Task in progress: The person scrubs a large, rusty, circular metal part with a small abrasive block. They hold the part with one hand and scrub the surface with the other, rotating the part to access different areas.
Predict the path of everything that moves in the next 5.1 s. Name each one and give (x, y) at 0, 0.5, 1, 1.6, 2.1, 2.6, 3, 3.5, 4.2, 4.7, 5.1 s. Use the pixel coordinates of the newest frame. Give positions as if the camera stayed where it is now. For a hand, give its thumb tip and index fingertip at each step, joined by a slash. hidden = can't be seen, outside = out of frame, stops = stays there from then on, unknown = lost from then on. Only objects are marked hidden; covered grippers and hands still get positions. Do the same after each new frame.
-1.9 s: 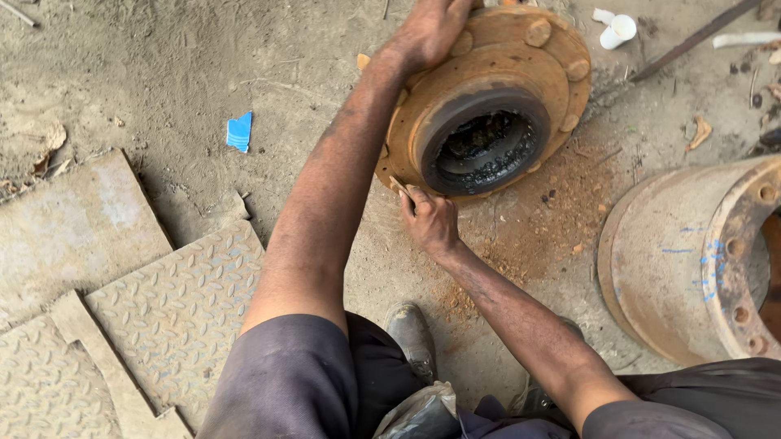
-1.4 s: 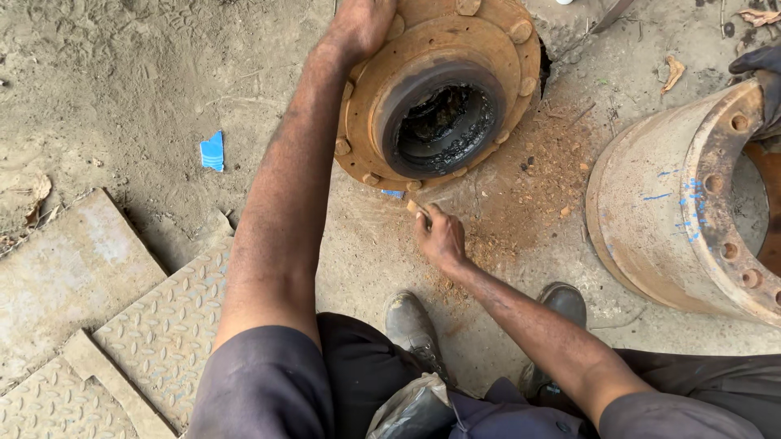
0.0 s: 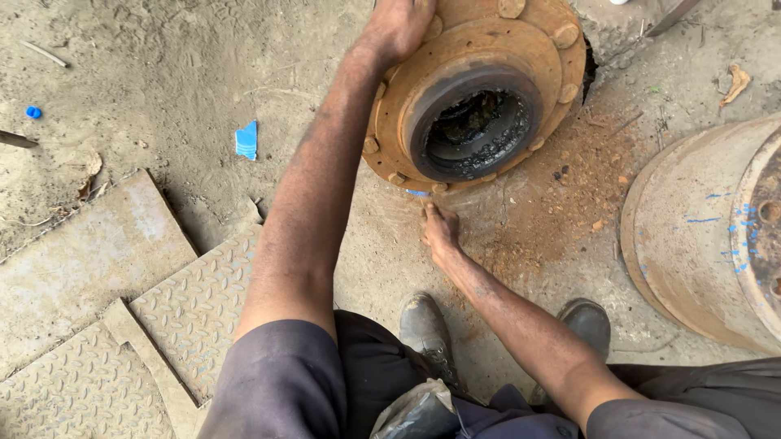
small tan abrasive block: (426, 204) (426, 189) (411, 184) (398, 186) (424, 193) (420, 193) (415, 188) (427, 192) (421, 190) (404, 186) (403, 184)
left hand: outside outside/(426, 5) outside/(424, 9) outside/(421, 9) outside/(424, 7) outside/(420, 13) outside/(426, 18) outside/(426, 22) outside/(415, 16) outside/(418, 16) outside/(415, 10)
right hand: (430, 204)/(420, 215) (425, 194)/(418, 203) (414, 188)/(412, 198) (397, 190)/(394, 197) (423, 199)/(417, 203) (414, 202)/(413, 199) (406, 192)/(405, 191) (418, 196)/(418, 190) (412, 193)/(410, 196) (394, 189)/(392, 186) (394, 190)/(393, 183)

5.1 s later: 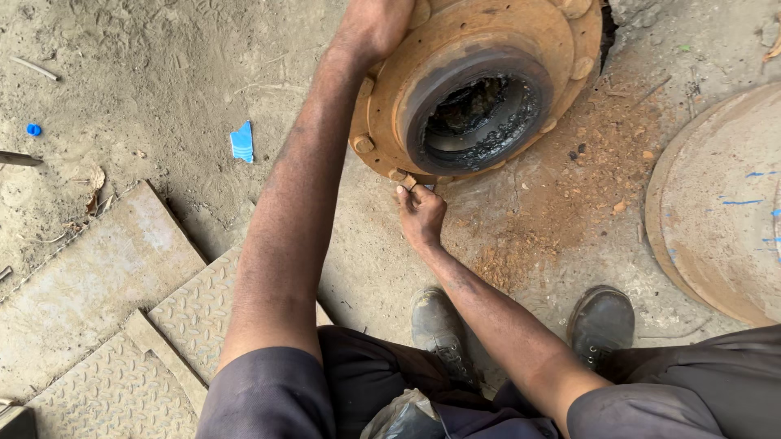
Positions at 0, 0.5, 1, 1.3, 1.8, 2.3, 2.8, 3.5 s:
small tan abrasive block: (409, 183) (436, 188) (491, 172) (460, 183) (472, 179) (510, 163) (513, 152) (522, 150)
right hand: (400, 190)/(399, 182) (431, 193)/(432, 192) (496, 179)/(496, 175) (459, 189)/(460, 187) (471, 184)/(466, 180) (518, 172)/(519, 166) (523, 165)/(525, 147) (532, 158)/(529, 143)

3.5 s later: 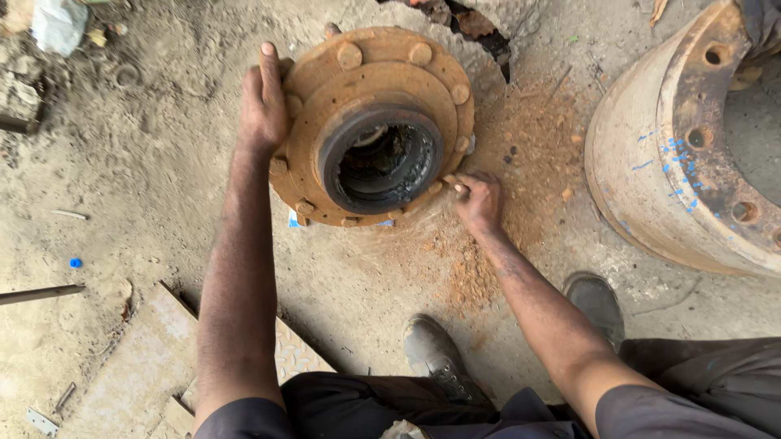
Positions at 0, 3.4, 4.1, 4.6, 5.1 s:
rusty wheel hub with studs: (372, 127) (397, 111) (401, 103) (391, 135) (387, 134)
small tan abrasive block: (451, 180) (608, 100) (477, 150) (404, 186) (414, 183)
left hand: (265, 51)/(288, 66) (338, 27)/(330, 17) (360, 14)/(367, 15) (301, 60)/(348, 49) (324, 120)/(321, 102)
right hand: (463, 185)/(455, 173) (603, 123)/(610, 104) (492, 167)/(490, 142) (411, 197)/(405, 178) (418, 196)/(418, 184)

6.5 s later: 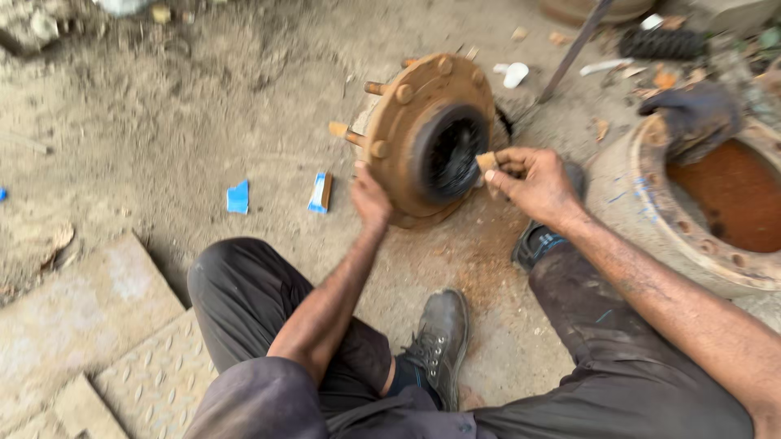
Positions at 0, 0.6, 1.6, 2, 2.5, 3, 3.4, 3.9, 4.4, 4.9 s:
rusty wheel hub with studs: (425, 139) (429, 137) (432, 125) (430, 120) (440, 127) (447, 127) stops
small tan abrasive block: (487, 162) (430, 138) (423, 157) (427, 148) (434, 114) (442, 77) (430, 107) (417, 143) (425, 125) (433, 106)
left hand: (360, 164)/(375, 167) (403, 186)/(409, 198) (404, 167)/(407, 151) (407, 163)/(414, 142) (399, 141)/(410, 123) (428, 89)/(436, 74) (406, 141)/(414, 128) (402, 154)/(415, 133) (415, 133)/(420, 114) (423, 132)/(430, 107)
right hand: (489, 176)/(486, 166) (436, 149)/(437, 131) (433, 163)/(438, 149) (431, 155)/(433, 139) (431, 158)/(447, 96) (430, 154)/(451, 96) (429, 156)/(446, 96) (428, 156)/(444, 98) (430, 157)/(447, 97) (434, 149)/(446, 96)

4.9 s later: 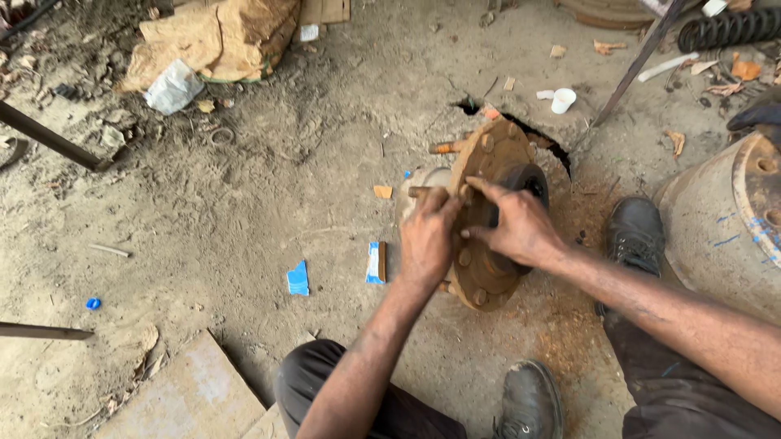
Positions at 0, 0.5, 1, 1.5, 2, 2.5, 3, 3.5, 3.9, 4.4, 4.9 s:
small tan abrasive block: (465, 195) (459, 238) (453, 244) (449, 176) (453, 182) (453, 214) (454, 246) (470, 228) (485, 191) (490, 135) (482, 141)
left hand: (457, 222)/(462, 197) (450, 255)/(459, 233) (446, 260)/(452, 241) (446, 194)/(449, 181) (442, 193)/(448, 177) (449, 232)/(452, 214) (446, 262)/(453, 245) (455, 239)/(463, 216) (473, 195)/(472, 183) (459, 130)/(451, 118) (451, 128)/(442, 127)
right hand: (470, 235)/(477, 178) (469, 233)/(478, 172) (468, 240)/(473, 180) (467, 238)/(472, 178) (462, 242)/(472, 182) (461, 244)/(466, 188) (469, 240)/(469, 182) (478, 229)/(476, 174) (488, 203)/(480, 178) (505, 141)/(504, 132) (492, 150)/(482, 136)

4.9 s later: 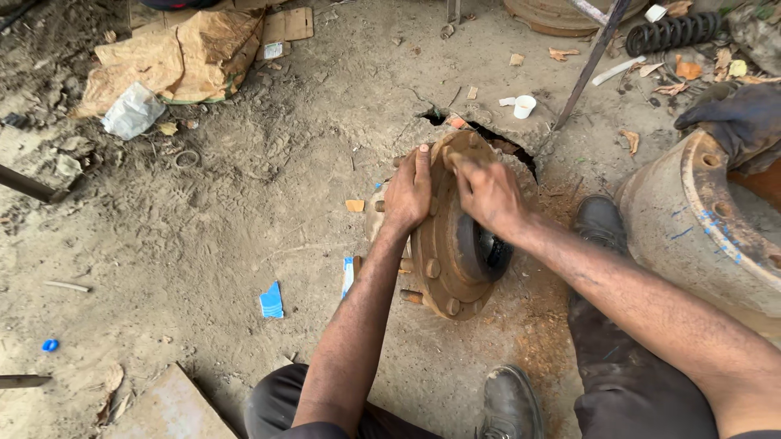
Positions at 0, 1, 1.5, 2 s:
small tan abrasive block: (454, 160) (441, 183) hidden hidden
left hand: (422, 150)/(416, 149) (411, 158)/(417, 186) (430, 180)/(416, 163) (412, 183)/(406, 171)
right hand: (464, 168)/(454, 155) (456, 183)/(449, 174) (445, 175)/(451, 179) (442, 188)/(443, 185)

